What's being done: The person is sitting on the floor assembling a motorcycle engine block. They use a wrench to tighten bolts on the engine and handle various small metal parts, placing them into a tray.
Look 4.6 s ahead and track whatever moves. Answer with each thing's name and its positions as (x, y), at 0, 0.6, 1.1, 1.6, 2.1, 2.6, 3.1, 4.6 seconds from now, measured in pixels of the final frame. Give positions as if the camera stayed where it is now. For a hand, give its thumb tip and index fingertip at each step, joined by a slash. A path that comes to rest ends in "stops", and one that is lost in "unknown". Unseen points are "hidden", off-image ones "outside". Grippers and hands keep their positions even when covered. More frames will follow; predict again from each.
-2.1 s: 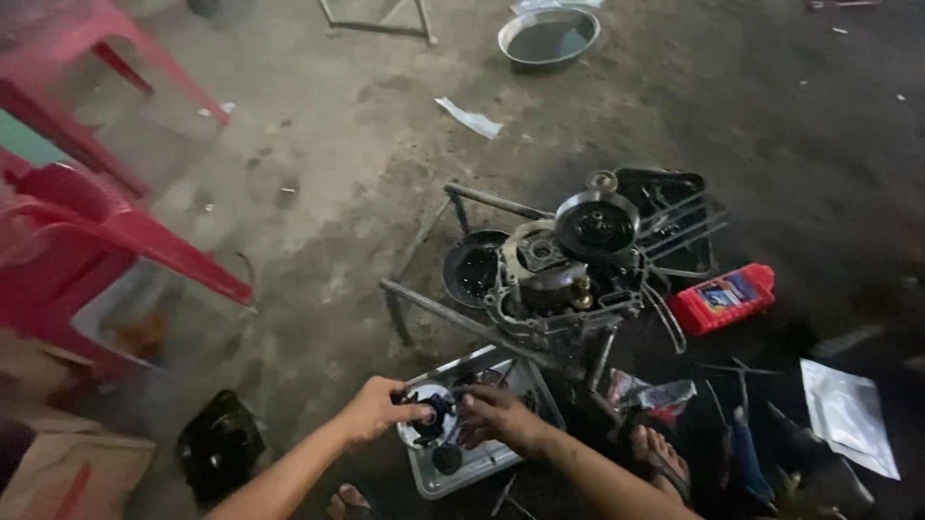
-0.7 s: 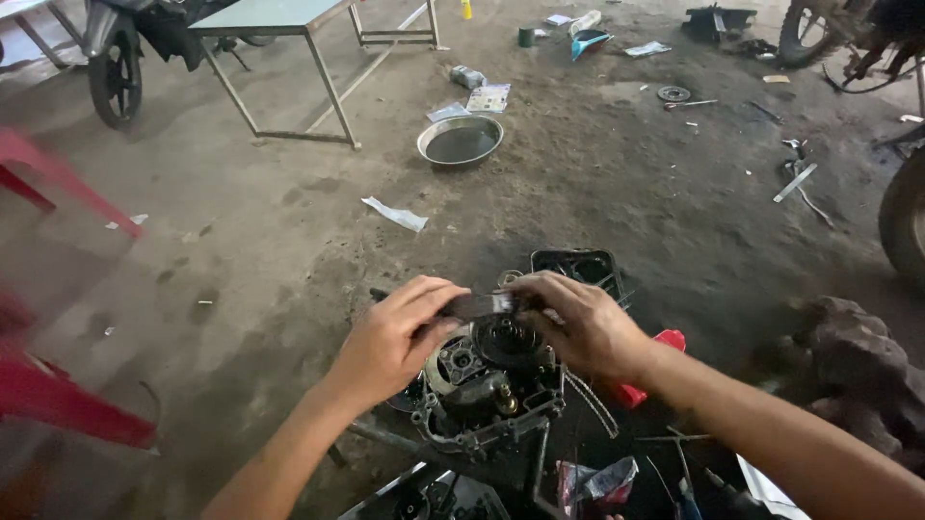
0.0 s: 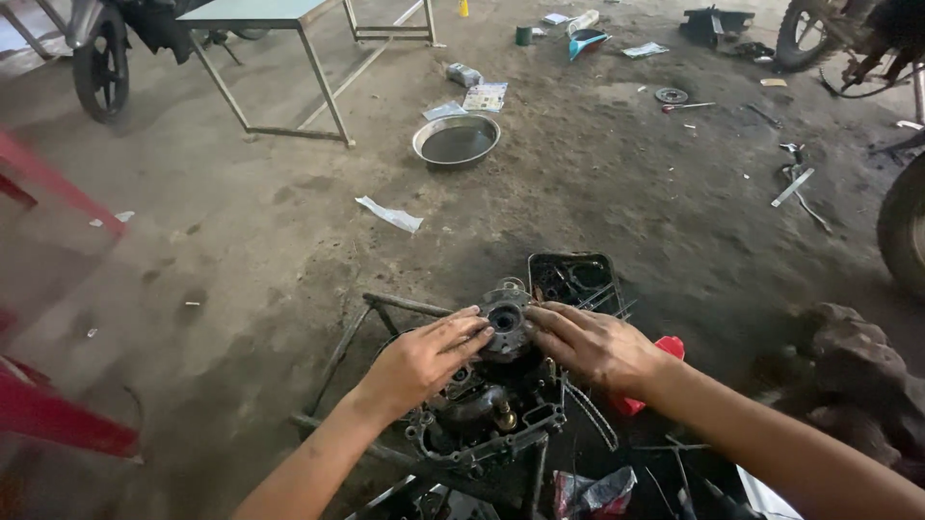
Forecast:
round metal clutch assembly: (504, 326) (503, 340) (502, 344) (500, 343) (500, 341) (500, 345) (501, 345) (508, 339)
left hand: (464, 357)/(488, 329) (479, 330)/(469, 313) (483, 325)/(474, 328) (482, 326)/(477, 322) (483, 318)/(483, 326) (484, 331)/(484, 333) (485, 317)/(479, 333) (269, 394)/(278, 395)
right hand: (558, 351)/(528, 324) (531, 311)/(535, 311) (521, 316)/(518, 324) (513, 312)/(509, 324) (518, 318)/(515, 331) (514, 324)/(511, 334) (517, 323)/(518, 337) (540, 489)/(520, 457)

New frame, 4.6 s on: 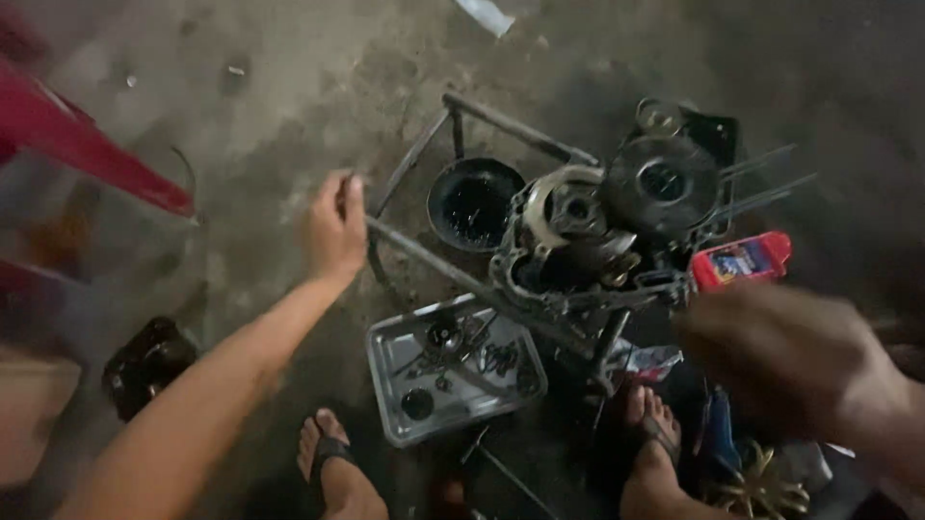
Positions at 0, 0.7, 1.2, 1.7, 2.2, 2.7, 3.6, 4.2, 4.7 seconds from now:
left hand: (353, 178)/(360, 182) (424, 363)/(421, 347) (432, 359)/(427, 353) (412, 347)/(409, 338) (441, 359)/(446, 332) (422, 351)/(428, 344) (432, 367)/(440, 355) (378, 325)/(387, 327) (397, 342)/(393, 337)
right hand: (703, 362)/(689, 322) (541, 425)/(544, 414) (542, 434)/(550, 421) (520, 390)/(518, 370) (517, 390)/(516, 380) (504, 378)/(504, 365) (504, 347)/(506, 341) (496, 356)/(498, 323) (472, 342)/(487, 320)

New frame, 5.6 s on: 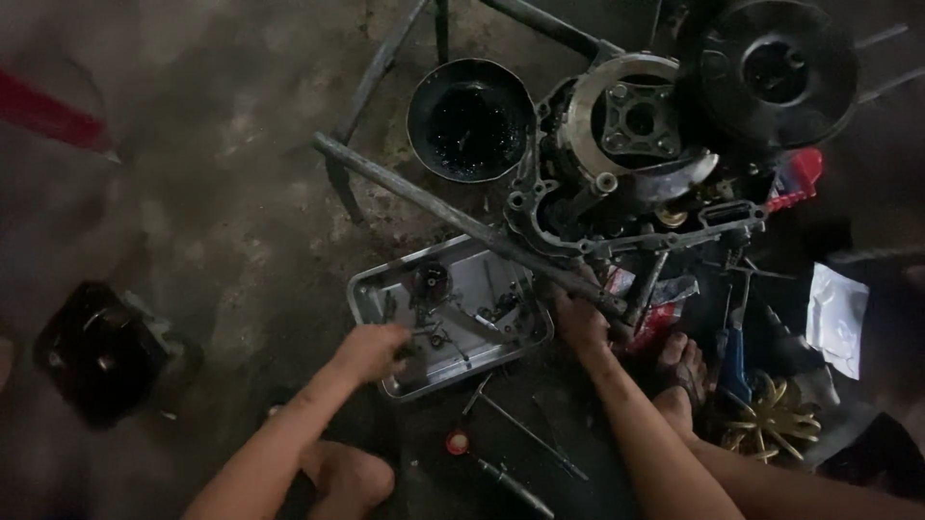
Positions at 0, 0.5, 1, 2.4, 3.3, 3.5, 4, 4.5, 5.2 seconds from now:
small dark gear: (402, 351) (369, 308) (402, 296) hidden (378, 289) hidden hidden hidden hidden
flat metal sprocket: hidden hidden (532, 304) (456, 282) stops
left hand: (399, 366)/(406, 343) (380, 313)/(374, 302) (467, 338)/(478, 312) (394, 334)/(403, 319) (370, 279)/(371, 275) (388, 287)/(398, 292) (446, 318)/(458, 305) (476, 334)/(478, 321) (473, 312)/(479, 310)
right hand: (556, 293)/(563, 272) (568, 308)/(564, 282) (544, 295)/(554, 296) (493, 317)/(496, 306) (546, 288)/(538, 301) (524, 294)/(515, 302) (467, 339)/(472, 331) (497, 315)/(483, 311) (489, 317)/(495, 308)

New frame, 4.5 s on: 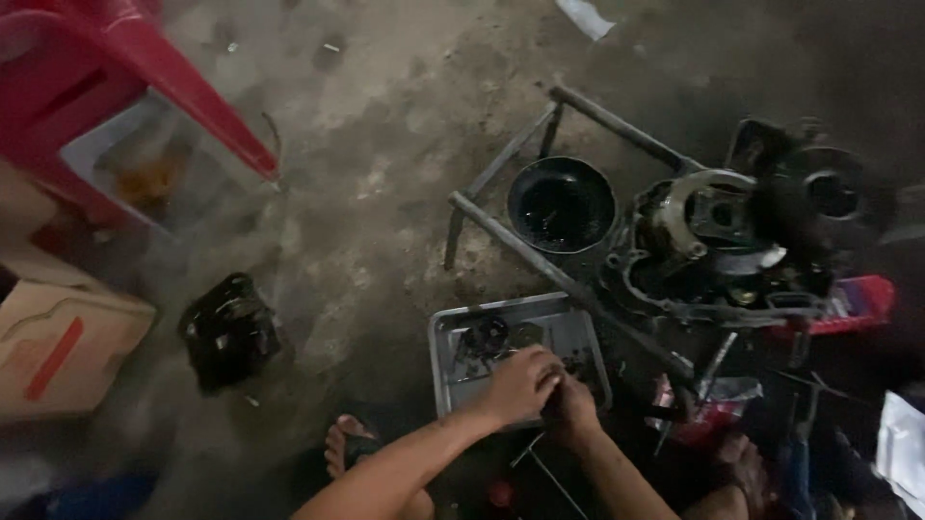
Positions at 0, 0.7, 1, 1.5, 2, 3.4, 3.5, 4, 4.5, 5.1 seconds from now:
small metal lock nut: hidden hidden (576, 389) (769, 379) outside (886, 187) (898, 183) outside outside (846, 165)
thin metal washer: hidden hidden hidden (781, 374) outside (908, 199) (916, 189) outside outside (897, 171)
left hand: (557, 377)/(558, 366) (552, 360)/(554, 361) (582, 374)/(582, 381) (767, 370)/(751, 375) outside (891, 203)/(891, 180) (898, 211)/(902, 175) outside outside (898, 212)/(912, 140)
right hand: (562, 377)/(548, 371) (564, 369)/(569, 363) (586, 382)/(592, 385) (815, 395)/(804, 389) outside outside outside outside outside/(915, 182) (919, 188)/(906, 175)

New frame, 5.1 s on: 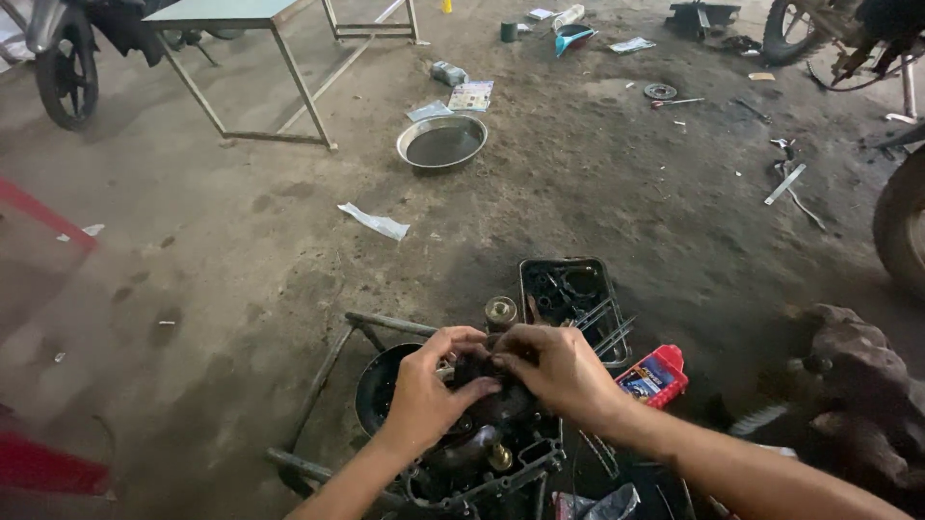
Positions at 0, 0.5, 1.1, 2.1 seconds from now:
thin metal washer: (490, 354) (497, 367) stops
left hand: (497, 386)/(481, 336) (472, 372)/(472, 328) stops
right hand: (501, 364)/(498, 353) (525, 373)/(504, 356) (522, 376)/(490, 342) (504, 362)/(506, 359)

